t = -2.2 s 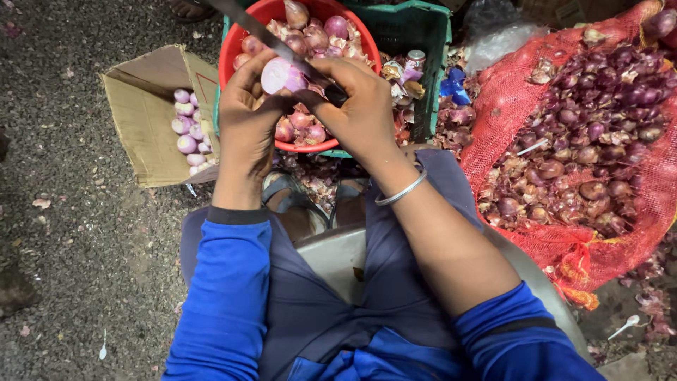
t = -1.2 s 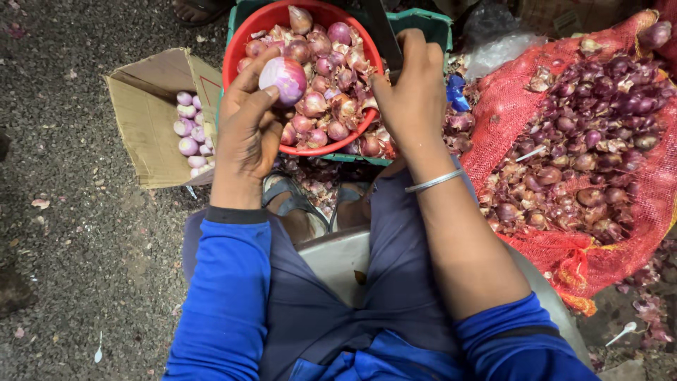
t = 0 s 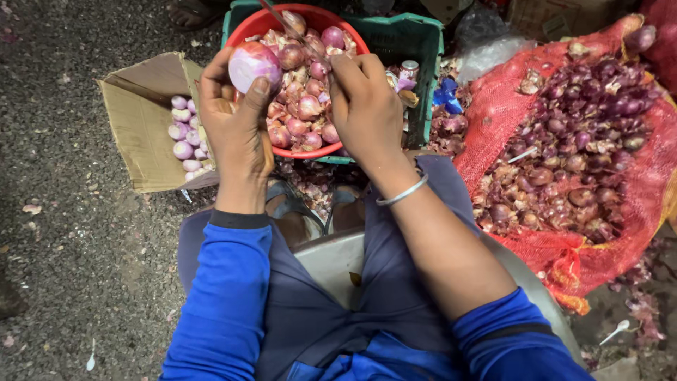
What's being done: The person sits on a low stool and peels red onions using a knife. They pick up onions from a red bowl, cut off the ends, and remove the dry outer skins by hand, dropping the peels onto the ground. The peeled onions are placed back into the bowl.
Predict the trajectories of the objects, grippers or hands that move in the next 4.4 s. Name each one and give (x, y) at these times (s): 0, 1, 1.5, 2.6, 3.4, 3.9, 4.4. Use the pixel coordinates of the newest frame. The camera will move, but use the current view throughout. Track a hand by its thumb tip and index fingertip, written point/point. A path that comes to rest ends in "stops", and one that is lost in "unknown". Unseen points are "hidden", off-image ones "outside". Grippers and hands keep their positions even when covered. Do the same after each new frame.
partly peeled red onion: (254, 68) (264, 68) (268, 70) (304, 89) (275, 79) (268, 73) (269, 77)
long dark-bladed knife: (273, 13) (269, 19) (244, 43) (330, 8) (278, 10) (227, 48) hidden
left hand: (266, 84)/(233, 55) (279, 90)/(239, 52) (281, 93)/(237, 61) (317, 115)/(284, 63) (285, 90)/(267, 51) (282, 88)/(258, 53) (276, 87)/(260, 59)
right hand: (333, 80)/(333, 59) (335, 81)/(333, 63) (322, 92)/(319, 72) (325, 86)/(328, 80) (336, 81)/(336, 56) (320, 100)/(312, 74) (327, 90)/(326, 72)

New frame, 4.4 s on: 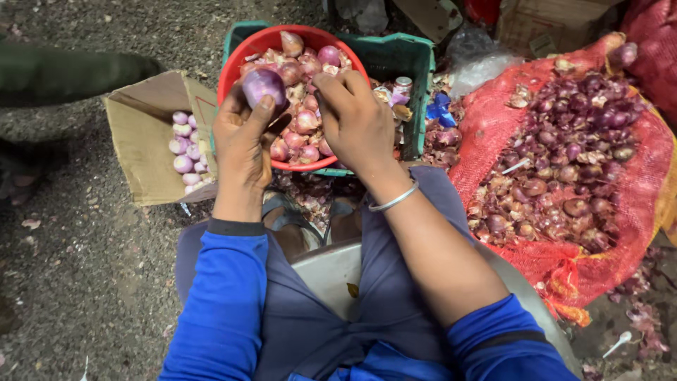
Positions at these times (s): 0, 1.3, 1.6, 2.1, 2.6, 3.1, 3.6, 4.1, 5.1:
partly peeled red onion: (263, 89) (265, 89) (265, 89) (264, 91) (270, 90) (265, 91) (263, 89) (278, 87) (293, 101)
long dark-bladed knife: hidden (227, 66) (243, 51) (230, 63) (222, 68) (219, 70) (230, 60) (296, 30) (391, 27)
left hand: (270, 98)/(255, 72) (251, 97)/(265, 85) (247, 92)/(271, 86) (253, 97)/(263, 87) (260, 97)/(271, 88) (267, 107)/(256, 73) (276, 105)/(245, 72) (287, 108)/(263, 64) (285, 115)/(280, 73)
right hand: (319, 99)/(317, 83) (317, 105)/(307, 85) (318, 98)/(313, 81) (316, 103)/(307, 84) (312, 107)/(303, 85) (314, 108)/(303, 88) (316, 104)/(309, 83) (328, 82)/(329, 65) (360, 64)/(363, 62)

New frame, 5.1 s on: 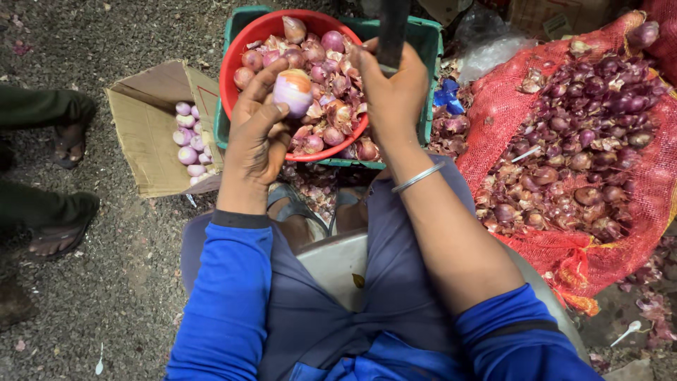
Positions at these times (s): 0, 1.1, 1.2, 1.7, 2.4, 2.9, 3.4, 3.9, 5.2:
partly peeled red onion: (293, 92) (268, 82) (268, 82) (269, 83) (269, 79) (276, 78) (284, 83) (289, 95) (271, 87)
long dark-bladed knife: (395, 13) (211, 59) (217, 50) (221, 49) (224, 53) (259, 29) (300, 15) (361, 2) hidden
left hand: (285, 107)/(280, 63) (267, 97)/(251, 63) (268, 96)/(251, 62) (272, 96)/(253, 62) (265, 88)/(252, 65) (273, 89)/(254, 66) (290, 96)/(267, 63) (277, 99)/(283, 65) (269, 93)/(254, 58)
right hand: (362, 52)/(366, 51) (307, 106)/(300, 85) (311, 101)/(304, 83) (312, 101)/(307, 82) (311, 103)/(304, 83) (325, 89)/(322, 69) (307, 92)/(316, 83) (339, 65)/(342, 68) (314, 96)/(312, 79)

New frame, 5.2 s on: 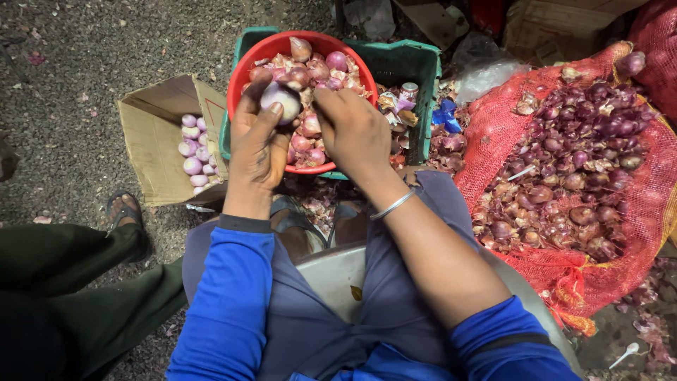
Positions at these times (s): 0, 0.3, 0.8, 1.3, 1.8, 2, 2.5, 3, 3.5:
partly peeled red onion: (279, 103) (280, 104) (286, 99) (289, 96) (294, 104) (296, 104) (305, 113) (274, 95) (278, 95)
long dark-bladed knife: hidden (287, 33) (256, 65) (273, 41) (281, 41) (287, 41) (359, 24) (338, 31) (230, 74)
left hand: (277, 108)/(264, 75) (280, 110)/(271, 76) (290, 112)/(274, 81) (294, 113)/(275, 81) (303, 121)/(282, 85) (305, 121)/(286, 85) (307, 129)/(299, 84) (264, 100)/(262, 74) (260, 103)/(277, 92)
right hand: (319, 112)/(318, 96) (330, 97)/(329, 91) (319, 117)/(318, 95) (326, 100)/(332, 91) (320, 111)/(324, 101) (324, 109)/(331, 105) (347, 82)/(352, 86) (338, 93)/(353, 81) (310, 121)/(306, 99)

